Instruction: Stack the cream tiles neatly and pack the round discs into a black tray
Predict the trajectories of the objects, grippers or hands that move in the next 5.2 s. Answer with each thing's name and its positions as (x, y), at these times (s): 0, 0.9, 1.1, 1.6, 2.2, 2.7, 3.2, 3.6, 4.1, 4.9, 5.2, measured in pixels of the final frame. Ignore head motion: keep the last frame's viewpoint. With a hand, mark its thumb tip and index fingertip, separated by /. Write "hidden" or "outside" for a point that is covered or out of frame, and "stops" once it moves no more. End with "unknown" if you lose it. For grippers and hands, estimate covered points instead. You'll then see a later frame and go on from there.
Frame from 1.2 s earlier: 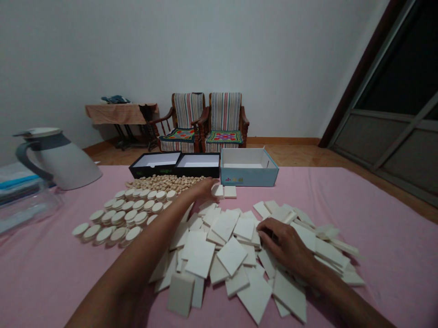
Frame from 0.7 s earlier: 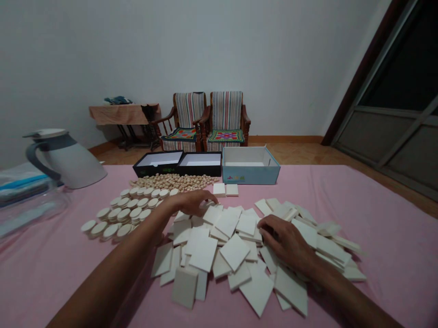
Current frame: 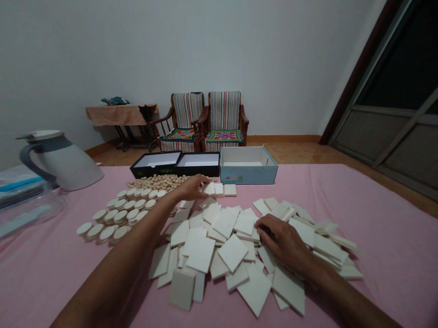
cream square tile: (209, 189) (218, 187) (218, 187) (218, 187) (218, 187) hidden hidden hidden hidden hidden hidden
cream square tile: hidden hidden (208, 213) (205, 213) (211, 186) (217, 186) (216, 186) (216, 186) (216, 186) hidden hidden
cream square tile: hidden hidden hidden hidden (211, 208) (211, 208) (213, 208) (212, 209) (209, 201) (218, 183) (217, 184)
left hand: (205, 196)/(211, 185) (205, 222)/(220, 208) (206, 225)/(217, 210) (201, 229)/(211, 206) (208, 195)/(211, 185) (212, 192)/(216, 182) (208, 219)/(216, 204) (208, 220)/(216, 204) (207, 211)/(211, 196) (215, 193)/(218, 179) (221, 223)/(226, 208)

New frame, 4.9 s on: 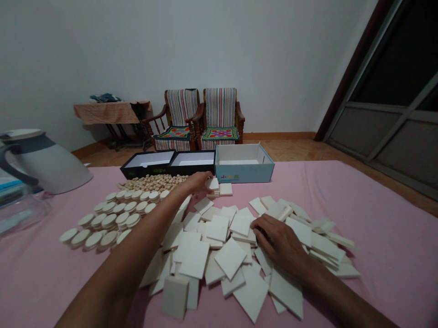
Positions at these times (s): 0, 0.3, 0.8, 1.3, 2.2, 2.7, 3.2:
cream square tile: (218, 228) (218, 228) (220, 220) (233, 185) (225, 187) (225, 187) hidden
cream square tile: hidden (230, 216) (230, 216) (230, 216) (230, 217) (230, 215) (232, 184)
left hand: (211, 193)/(213, 178) (216, 225)/(221, 209) (218, 232)/(223, 210) (236, 195)/(228, 184) (221, 227)/(232, 212) (222, 227)/(229, 211) (235, 193)/(229, 182)

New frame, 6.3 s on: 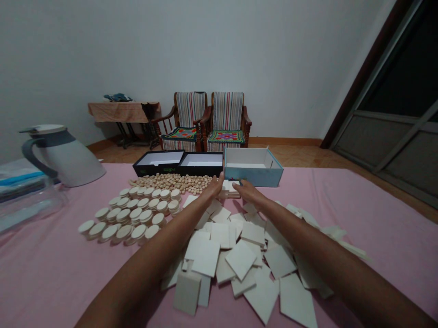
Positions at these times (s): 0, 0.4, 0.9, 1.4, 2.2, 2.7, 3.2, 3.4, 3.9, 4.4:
cream square tile: (250, 208) (249, 205) (235, 183) (233, 185) hidden hidden hidden hidden hidden hidden
cream square tile: hidden hidden hidden hidden hidden hidden (227, 222) (249, 193) stops
left hand: (223, 171)/(218, 174) (210, 199)/(213, 191) (217, 219)/(220, 226) (217, 219)/(219, 228) (216, 220)/(216, 234) (212, 216)/(215, 222) (212, 219)/(215, 220) (206, 226)/(209, 221) (206, 227)/(211, 227) (207, 227)/(212, 228)
right hand: (234, 189)/(236, 187) (251, 214)/(256, 205) (240, 191)/(237, 180) (239, 200)/(236, 193) (240, 192)/(235, 183) (236, 217)/(231, 209) (235, 232)/(227, 211) (248, 204)/(248, 190) (253, 196)/(246, 187) (273, 244)/(243, 232)

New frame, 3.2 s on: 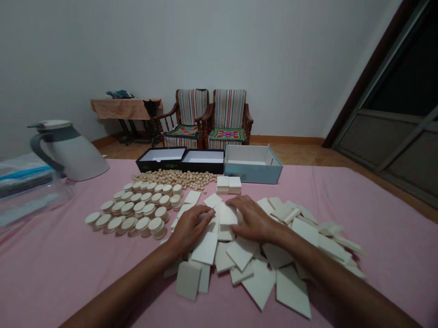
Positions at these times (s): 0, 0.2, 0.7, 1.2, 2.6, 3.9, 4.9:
cream square tile: (227, 215) (249, 189) (246, 189) (247, 189) hidden hidden hidden
cream square tile: (252, 226) (252, 226) (252, 226) (252, 227) (246, 187) (246, 187) hidden
cream square tile: (242, 252) (242, 252) (242, 252) (242, 252) (242, 252) (241, 250) (248, 188)
left hand: (213, 212)/(215, 214) (207, 218)/(210, 215) (207, 220)/(211, 221) stops
right hand: (234, 225)/(227, 205) (248, 199)/(248, 186) (253, 192)/(246, 183) (271, 237)/(242, 225) (261, 204)/(254, 201) (264, 255)/(244, 230) (247, 185)/(253, 188)

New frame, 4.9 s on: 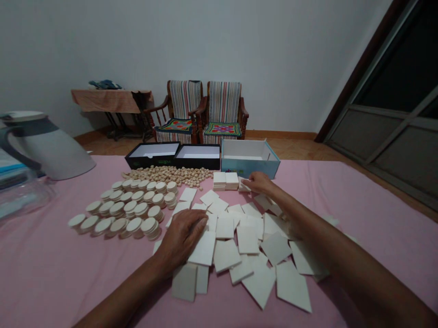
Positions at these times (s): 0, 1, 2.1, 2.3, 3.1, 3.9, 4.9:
cream square tile: hidden hidden hidden hidden (262, 200) (244, 181) (243, 181)
right hand: (245, 181)/(250, 184) (248, 196)/(249, 187) (243, 191)/(250, 182) (246, 192)/(250, 183) (269, 211)/(257, 196) (255, 184)/(252, 180) (249, 190)/(251, 186)

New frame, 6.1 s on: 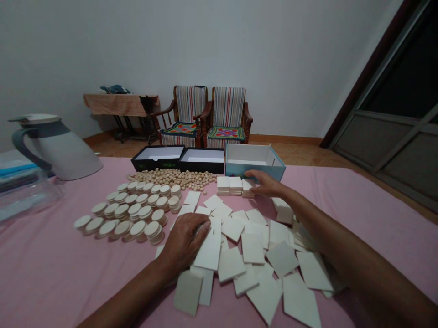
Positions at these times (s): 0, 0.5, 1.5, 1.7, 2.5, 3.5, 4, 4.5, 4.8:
cream square tile: (256, 218) (254, 216) (249, 184) stops
right hand: (254, 190)/(246, 177) (265, 222)/(257, 212) (257, 194)/(256, 185) (256, 197)/(255, 188) (243, 195)/(253, 173) (249, 196)/(254, 184) (246, 196)/(242, 178) stops

